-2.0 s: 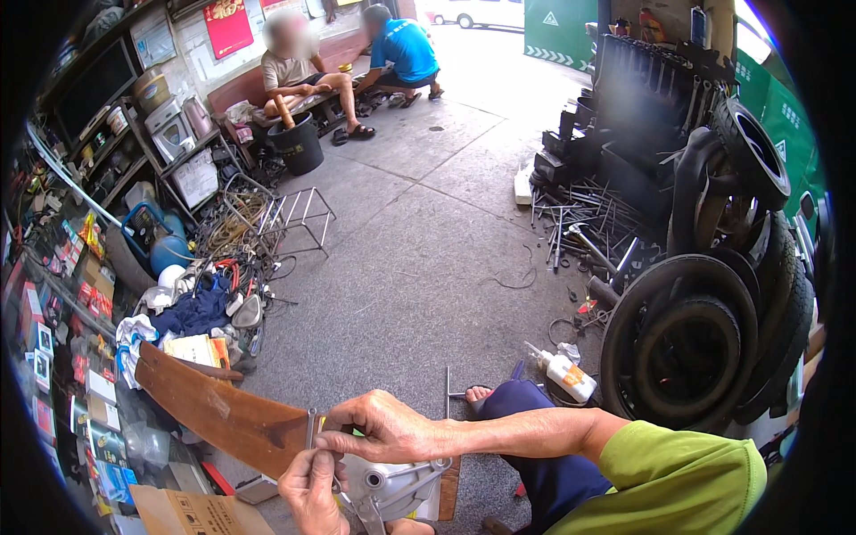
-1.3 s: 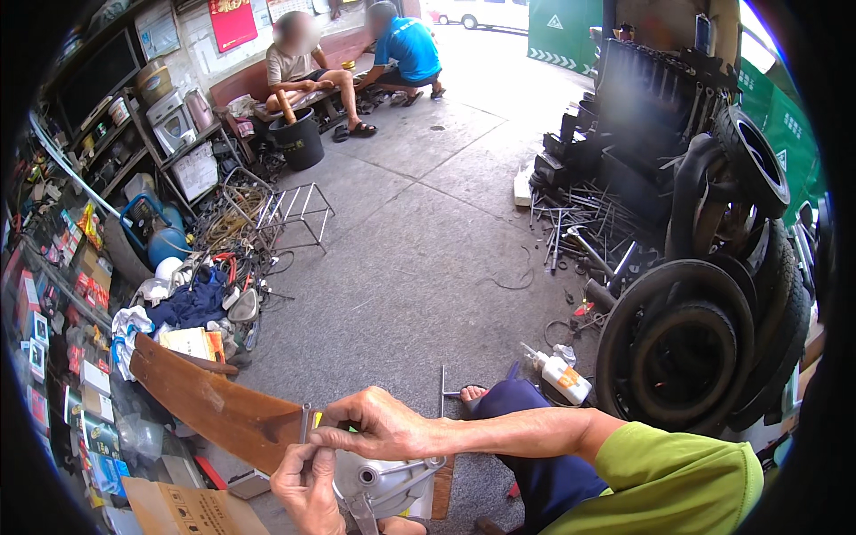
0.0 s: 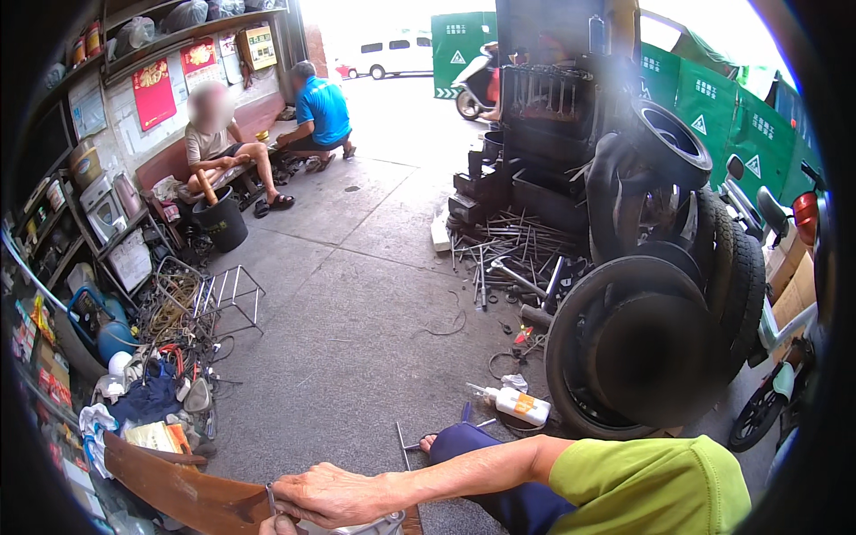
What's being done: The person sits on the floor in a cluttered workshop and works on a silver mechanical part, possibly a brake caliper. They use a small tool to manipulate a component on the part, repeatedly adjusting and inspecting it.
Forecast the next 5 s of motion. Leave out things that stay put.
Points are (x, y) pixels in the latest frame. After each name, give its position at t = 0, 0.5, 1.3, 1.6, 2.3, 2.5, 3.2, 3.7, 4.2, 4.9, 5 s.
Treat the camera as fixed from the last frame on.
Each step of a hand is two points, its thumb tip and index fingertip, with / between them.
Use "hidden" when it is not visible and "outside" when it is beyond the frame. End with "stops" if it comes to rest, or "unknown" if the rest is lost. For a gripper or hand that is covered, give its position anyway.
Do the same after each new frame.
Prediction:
metal eye bolt (chain adjuster): hidden hidden (289, 522) (273, 506) (274, 510) (273, 508) (276, 514) (277, 522) (279, 530) (279, 526) (278, 519)
left hand: (288, 516)/(296, 515) (288, 518)/(293, 519) (275, 511)/(280, 509) (274, 502)/(274, 503) (269, 506)/(269, 508) (270, 505)/(269, 506) (277, 507)/(275, 509) (283, 513)/(278, 509) (286, 508)/(280, 508) stops
right hand: (280, 506)/(298, 501) (274, 492)/(288, 491) (268, 504)/(276, 507) (277, 501)/(266, 495) (283, 501)/(275, 495) (285, 506)/(278, 500) (281, 507)/(272, 502) (286, 502)/(280, 495) (274, 499)/(292, 497) (268, 495)/(296, 505) (271, 492)/(300, 494)

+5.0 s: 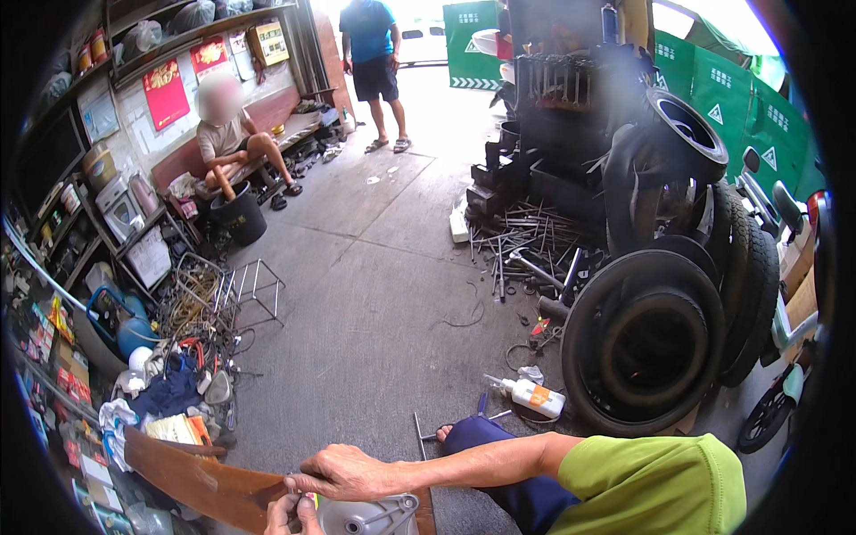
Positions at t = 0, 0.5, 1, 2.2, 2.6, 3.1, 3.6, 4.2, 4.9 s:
left hand: (305, 498)/(302, 493) (296, 495)/(305, 495) (278, 492)/(280, 487) (299, 497)/(297, 492) (295, 499)/(293, 494) (298, 503)/(298, 500) (295, 503)/(297, 503) (296, 502)/(305, 501) (297, 504)/(295, 501)
right hand: (290, 483)/(318, 485) (295, 491)/(303, 488) (288, 459)/(295, 463) (293, 484)/(297, 482) (296, 493)/(294, 490) (305, 500)/(295, 496) stops

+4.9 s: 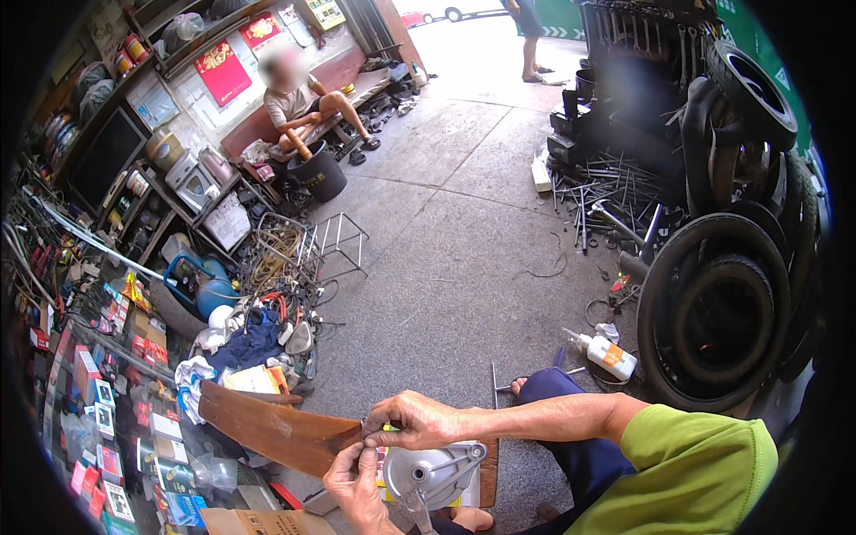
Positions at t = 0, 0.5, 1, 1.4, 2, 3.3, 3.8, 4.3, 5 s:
left hand: (369, 447)/(369, 443) (377, 448)/(372, 444) (383, 445)/(376, 441) (369, 448)/(362, 445) (373, 447)/(356, 440) (373, 447)/(362, 438) (375, 448)/(362, 436) (371, 446)/(354, 438) (367, 447)/(345, 439)
right hand: (374, 445)/(374, 438) (378, 442)/(382, 434) (381, 439)/(380, 430) (371, 436)/(377, 435) (370, 440)/(383, 441) (368, 430)/(393, 436) (367, 434)/(392, 439) (371, 438)/(375, 437) (372, 442)/(371, 438)

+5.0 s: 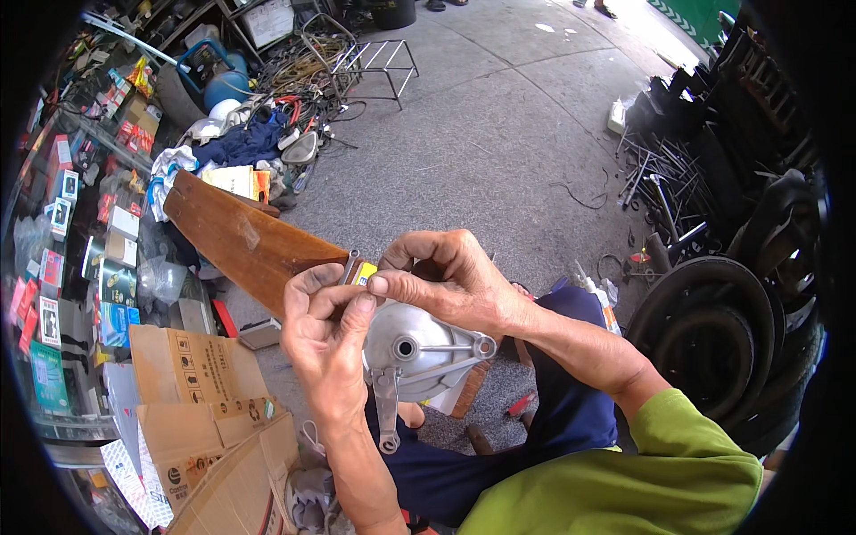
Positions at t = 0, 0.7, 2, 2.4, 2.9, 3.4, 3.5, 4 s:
metal eye bolt (chain adjuster): (350, 297) (324, 297) (338, 278) (341, 277) (319, 275) (330, 275) (348, 276) (339, 275)
left hand: (367, 292)/(337, 270) (317, 289)/(292, 269) (333, 280)/(345, 270) (338, 281)/(351, 273) (319, 277)/(332, 270) (328, 280)/(342, 270) (340, 282)/(355, 272) (333, 279)/(350, 273)
right hand: (378, 287)/(373, 281) (399, 324)/(354, 288) (394, 312)/(354, 271) (397, 314)/(357, 258) (414, 314)/(356, 279) (423, 281)/(362, 261) (421, 275)/(361, 251) (423, 288)/(361, 274)

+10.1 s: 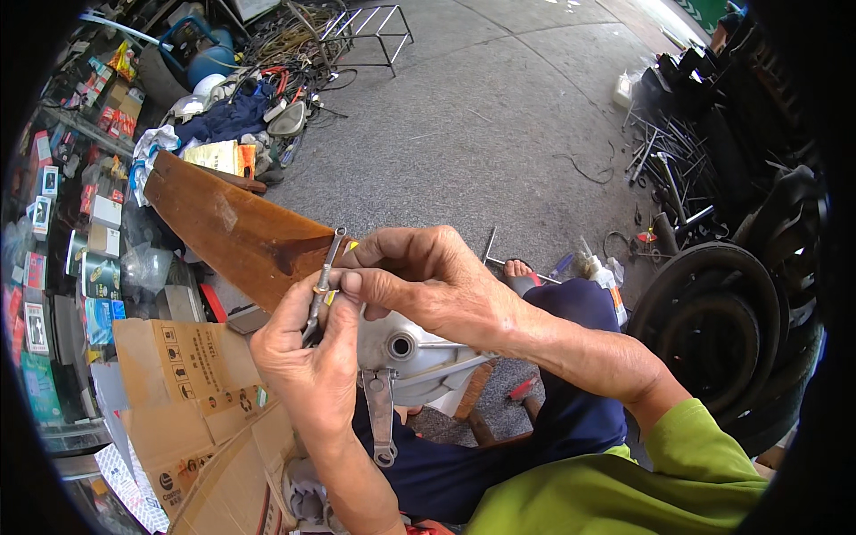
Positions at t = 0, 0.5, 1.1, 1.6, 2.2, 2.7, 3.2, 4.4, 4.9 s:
metal eye bolt (chain adjuster): (317, 305) (349, 283) (350, 278) (377, 293) (360, 297) (363, 303) (364, 305) (375, 315) (378, 319)
small metal nut: (381, 271) (362, 253) (355, 263) (388, 279) (369, 280) (372, 287) (375, 286) (384, 300) (386, 305)
left hand: (351, 283)/(340, 273) (357, 280)/(355, 286) (363, 284)/(362, 289) (382, 299)/(373, 305) (369, 308)/(364, 313) (373, 311)/(367, 314) (376, 312)/(368, 312) (369, 322)/(392, 326) (364, 319)/(397, 329)
right hand: (346, 280)/(338, 281) (365, 239)/(356, 242) (365, 252)/(354, 245) (387, 273)/(387, 264) (380, 282)/(364, 272) (384, 294)/(368, 279) (383, 292)/(380, 282) (397, 324)/(366, 296) (396, 322)/(369, 301)

